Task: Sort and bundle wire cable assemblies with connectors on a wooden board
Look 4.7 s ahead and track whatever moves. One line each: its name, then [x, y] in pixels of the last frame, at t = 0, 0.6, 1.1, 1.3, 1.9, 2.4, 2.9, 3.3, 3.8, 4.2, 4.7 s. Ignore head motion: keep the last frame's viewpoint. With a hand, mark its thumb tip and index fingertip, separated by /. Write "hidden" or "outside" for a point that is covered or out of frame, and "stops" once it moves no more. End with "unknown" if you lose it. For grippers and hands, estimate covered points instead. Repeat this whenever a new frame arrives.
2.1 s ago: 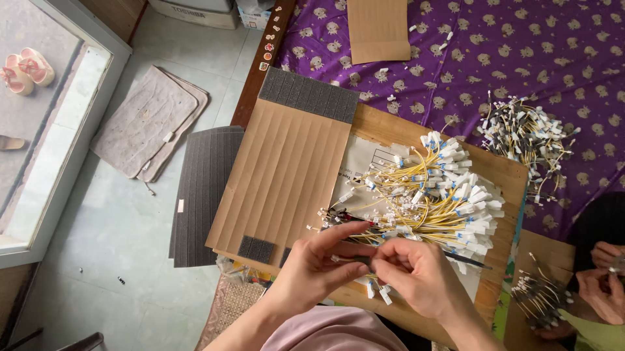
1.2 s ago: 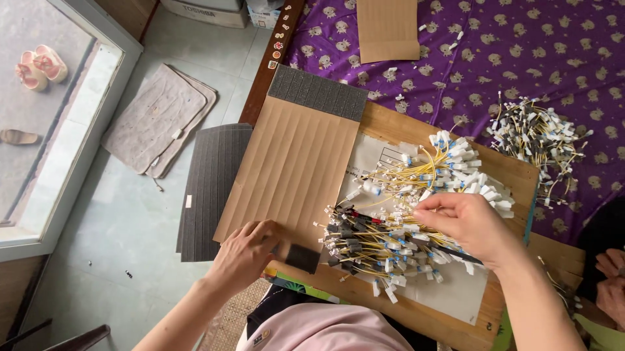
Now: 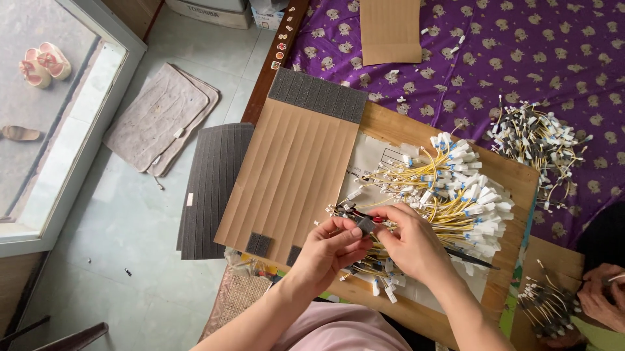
yellow wire with white connectors: [389, 222] [388, 224] [380, 234] [379, 228] [381, 244] [387, 257] hidden hidden hidden hidden hidden
yellow wire with white connectors: hidden hidden hidden hidden hidden hidden [426, 168] [430, 197] [372, 213] [375, 221] [379, 225]
small gray foam strip: [365, 225] [365, 225] [360, 228] [367, 232] [374, 243] [363, 253] hidden hidden hidden hidden hidden
small gray foam strip: hidden hidden hidden hidden hidden hidden [264, 244] [262, 251] [305, 247] [355, 229] [359, 231]
left hand: [359, 233]/[352, 230] [365, 219]/[349, 220] [338, 200]/[371, 221] [363, 240]/[370, 219] [367, 249]/[371, 208] [370, 253]/[371, 252] [262, 250]/[270, 227] [274, 265]/[253, 274] [301, 256]/[300, 237] [348, 232]/[343, 225] [360, 226]/[349, 225]
right hand: [377, 226]/[367, 215] [378, 228]/[372, 213] [379, 236]/[379, 239] [383, 234]/[382, 236] [385, 248]/[387, 258] [415, 217]/[412, 219] [427, 186]/[423, 179] [432, 193]/[425, 191] [371, 216]/[364, 214] [371, 224]/[368, 214] [373, 226]/[365, 215]

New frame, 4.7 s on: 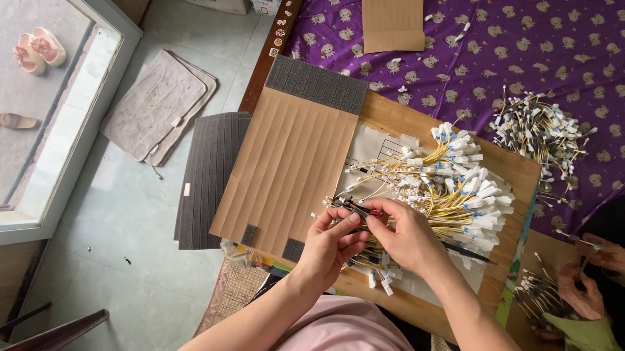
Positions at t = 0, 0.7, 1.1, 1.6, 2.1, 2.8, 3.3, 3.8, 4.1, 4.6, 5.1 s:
yellow wire with white connectors: [376, 217] [375, 235] [371, 240] [375, 245] [365, 239] hidden hidden hidden hidden hidden hidden
yellow wire with white connectors: hidden hidden hidden hidden hidden [463, 152] [369, 208] [379, 217] stops
small gray foam strip: [355, 223] [357, 237] [357, 231] [364, 243] hidden hidden hidden hidden hidden hidden hidden
small gray foam strip: [250, 235] [250, 235] [250, 235] [250, 235] [250, 235] [249, 239] [274, 244] [349, 223] [358, 218] [360, 221] [366, 212]
left hand: [357, 219]/[346, 217] [348, 221]/[366, 230] [345, 218]/[357, 217] [362, 255]/[362, 212] [354, 239]/[353, 238] [250, 246]/[250, 239] [274, 250]/[270, 243] [343, 228]/[339, 222] [354, 225]/[347, 223] [359, 218]/[349, 220] [343, 208]/[377, 225]
right hand: [370, 219]/[363, 207] [379, 236]/[375, 239] [373, 245]/[370, 247] [374, 244]/[376, 253] [400, 202]/[395, 206] [461, 145]/[459, 126] [363, 208]/[357, 205] [372, 218]/[361, 204] [373, 220]/[362, 202] [371, 220]/[361, 203] [385, 215]/[383, 215]

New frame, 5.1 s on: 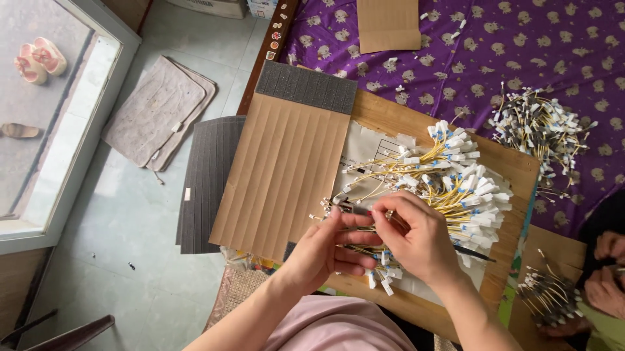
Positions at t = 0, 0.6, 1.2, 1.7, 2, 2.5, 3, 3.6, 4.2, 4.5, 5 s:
yellow wire with white connectors: [375, 214] [366, 226] [369, 238] [353, 234] hidden hidden hidden hidden hidden hidden hidden
yellow wire with white connectors: hidden hidden hidden hidden hidden [425, 150] [361, 206] [371, 212] stops
yellow wire with white connectors: hidden hidden hidden hidden hidden [428, 140] [376, 195] [380, 204] stops
small gray foam strip: [357, 211] [356, 223] [360, 235] hidden hidden hidden hidden hidden hidden hidden hidden
small gray foam strip: hidden hidden hidden hidden hidden hidden [296, 250] [350, 221] [355, 215] stops
left hand: [337, 207]/[371, 223] [355, 229]/[355, 210] [354, 248]/[352, 198] [344, 233]/[344, 219] [288, 240]/[296, 227] [309, 266]/[309, 263] [296, 247]/[281, 254] [342, 228]/[336, 223] [351, 218]/[344, 222] [357, 211]/[345, 219] [354, 219]/[344, 228]
right hand: [377, 213]/[376, 213] [373, 230]/[372, 232] [371, 235]/[378, 249] [371, 177]/[358, 162] [368, 164]/[367, 166] [424, 136]/[421, 136] [361, 210]/[360, 208] [364, 216]/[359, 209] stops

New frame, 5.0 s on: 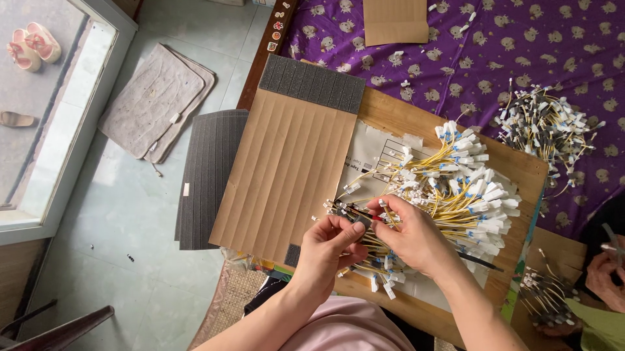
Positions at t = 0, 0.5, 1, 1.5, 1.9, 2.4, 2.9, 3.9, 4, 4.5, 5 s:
yellow wire with white connectors: [379, 219] [380, 220] [381, 220] [378, 222] [374, 231] [376, 234] [375, 241] [346, 208] [343, 207] hidden hidden
yellow wire with white connectors: [387, 211] [387, 211] [387, 210] [394, 224] [406, 235] [408, 247] [415, 233] hidden hidden hidden [385, 214]
small gray foam strip: [362, 223] [362, 221] [363, 221] [364, 221] [363, 220] [362, 227] [364, 240] hidden hidden hidden hidden
left hand: [361, 225]/[350, 234] [361, 221]/[350, 230] [361, 220]/[349, 230] [352, 216]/[347, 229] [329, 198]/[367, 219] [342, 207]/[356, 200] [367, 253]/[371, 198] [344, 208]/[345, 205] [335, 204]/[336, 203] [294, 265]/[308, 260] [304, 286]/[296, 273]
right hand: [375, 223]/[368, 210] [375, 221]/[368, 211] [375, 222]/[369, 211] [379, 221]/[380, 220] [378, 234]/[381, 240] [380, 240]/[380, 243] [375, 239]/[372, 252] [362, 215]/[353, 186] [366, 215]/[359, 196] [371, 224]/[362, 203] [376, 226]/[373, 186]

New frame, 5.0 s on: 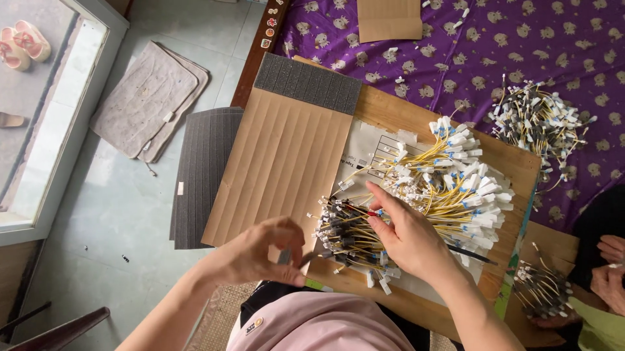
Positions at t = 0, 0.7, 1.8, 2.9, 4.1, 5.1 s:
yellow wire with white connectors: [381, 211] [378, 215] [374, 228] [377, 243] hidden hidden
yellow wire with white connectors: hidden hidden hidden hidden [374, 173] [365, 215]
small gray foam strip: [307, 258] [359, 218] [359, 214] [365, 242] hidden hidden
small gray foam strip: [284, 256] [284, 256] hidden hidden hidden [341, 237]
left hand: [301, 283]/[292, 270] [356, 226]/[349, 227] [324, 199]/[367, 216] [366, 251]/[361, 198] [289, 263]/[293, 259] [337, 242]/[334, 226]
right hand: [372, 222]/[369, 183] [374, 221]/[368, 190] [377, 228]/[376, 229] [375, 244]/[376, 253] [373, 166]/[370, 167] [366, 221]/[365, 209]

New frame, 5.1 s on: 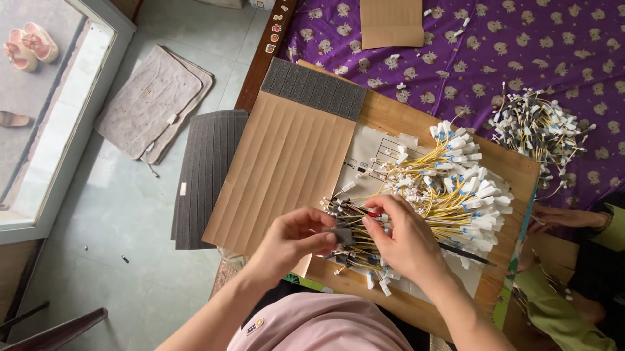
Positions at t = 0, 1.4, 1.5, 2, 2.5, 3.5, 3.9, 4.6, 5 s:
brown backing sheet with gray foam strips: [285, 164] [285, 164] [285, 164] [285, 164] [285, 164] [286, 163] [283, 165] [104, 197] [286, 144]
yellow wire with white connectors: [366, 214] [374, 230] [374, 231] [373, 233] [376, 242] [351, 226] hidden hidden hidden
small gray foam strip: [342, 236] [362, 218] [363, 233] [362, 229] [364, 240] [347, 227] hidden hidden hidden
left hand: [338, 240]/[335, 225] [325, 203]/[369, 218] [336, 212]/[369, 228] [350, 225]/[354, 212] [361, 254]/[357, 196] [255, 193]/[239, 171] [226, 186]/[233, 175] [108, 100]/[90, 118] [339, 105]/[349, 97]
right hand: [367, 219]/[366, 208] [378, 236]/[376, 238] [378, 239]/[374, 238] [378, 242]/[377, 241] [376, 240]/[380, 253] [361, 228]/[361, 227] [382, 224]/[368, 213] [387, 225]/[370, 214] [388, 224]/[369, 216]

